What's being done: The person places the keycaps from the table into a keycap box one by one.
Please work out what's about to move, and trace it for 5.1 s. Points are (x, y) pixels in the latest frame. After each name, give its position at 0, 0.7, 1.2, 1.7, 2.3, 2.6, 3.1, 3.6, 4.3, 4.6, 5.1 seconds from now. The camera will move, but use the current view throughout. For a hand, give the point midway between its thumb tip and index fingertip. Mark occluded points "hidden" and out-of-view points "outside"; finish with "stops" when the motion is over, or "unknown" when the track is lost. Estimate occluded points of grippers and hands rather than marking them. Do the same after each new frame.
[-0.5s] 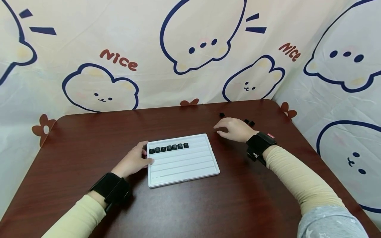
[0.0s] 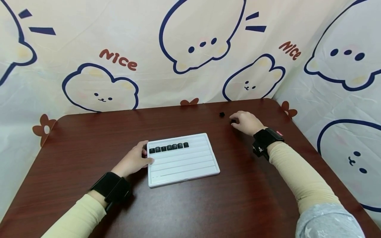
black keycap: (233, 122) (232, 121) (233, 121) (234, 120) (226, 124) (224, 126) (219, 129) (215, 130) (212, 131) (208, 131) (203, 134)
right hand: (238, 121) (238, 121) (238, 122) (237, 123) (231, 125) (229, 127) (224, 130) (219, 132) (216, 132) (213, 133) (208, 135)

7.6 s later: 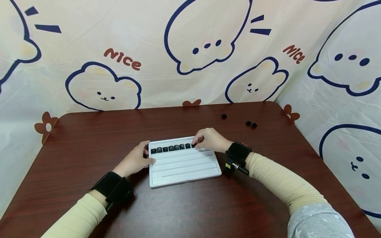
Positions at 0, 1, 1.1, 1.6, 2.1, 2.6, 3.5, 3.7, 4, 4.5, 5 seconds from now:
right hand: (200, 147) (200, 147) (200, 146) (201, 147) (206, 143) (227, 136) (256, 127) (258, 126) stops

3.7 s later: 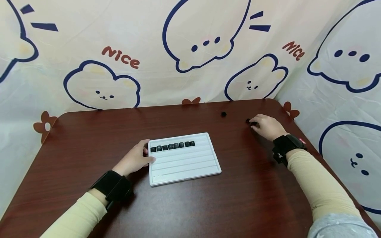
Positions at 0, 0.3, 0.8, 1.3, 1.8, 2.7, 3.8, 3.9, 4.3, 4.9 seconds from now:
black keycap: (254, 124) (254, 123) (254, 122) (254, 123) (254, 123) (241, 125) (236, 127) (235, 126) (233, 128) (229, 129)
right hand: (257, 124) (259, 122) (259, 122) (259, 122) (258, 122) (247, 126) (241, 127) (241, 127) (239, 128) (233, 130)

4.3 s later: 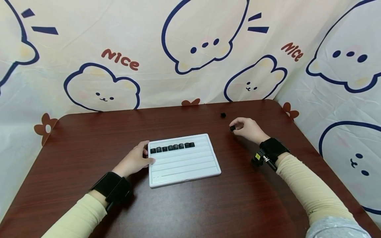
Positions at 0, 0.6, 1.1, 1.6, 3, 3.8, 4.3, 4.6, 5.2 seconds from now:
black keycap: (233, 128) (228, 129) (224, 131) (220, 133) (203, 140) (198, 143) stops
right hand: (238, 129) (233, 131) (228, 133) (223, 134) (210, 142) (204, 145) stops

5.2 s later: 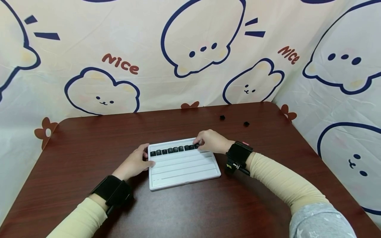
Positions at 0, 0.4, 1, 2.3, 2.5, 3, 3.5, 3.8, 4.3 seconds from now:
black keycap: (246, 124) (246, 124) (246, 124) (246, 123) (246, 123) (248, 124) (250, 124) (246, 126) (240, 131)
right hand: (202, 147) (202, 145) (216, 132) (251, 123) (251, 123) (252, 124) (253, 125) (251, 127) (244, 130)

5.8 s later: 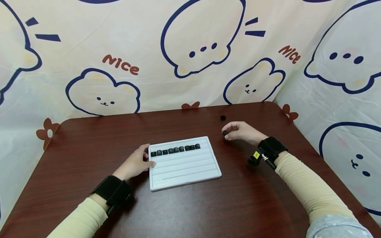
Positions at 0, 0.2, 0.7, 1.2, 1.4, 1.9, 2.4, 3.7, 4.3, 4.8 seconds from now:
black keycap: (225, 133) (223, 134) (220, 134) (218, 134) (216, 135) (210, 138) (204, 143) stops
right hand: (230, 135) (229, 136) (224, 135) (222, 136) (221, 137) (216, 141) (210, 146) (208, 147) (208, 147) (210, 144)

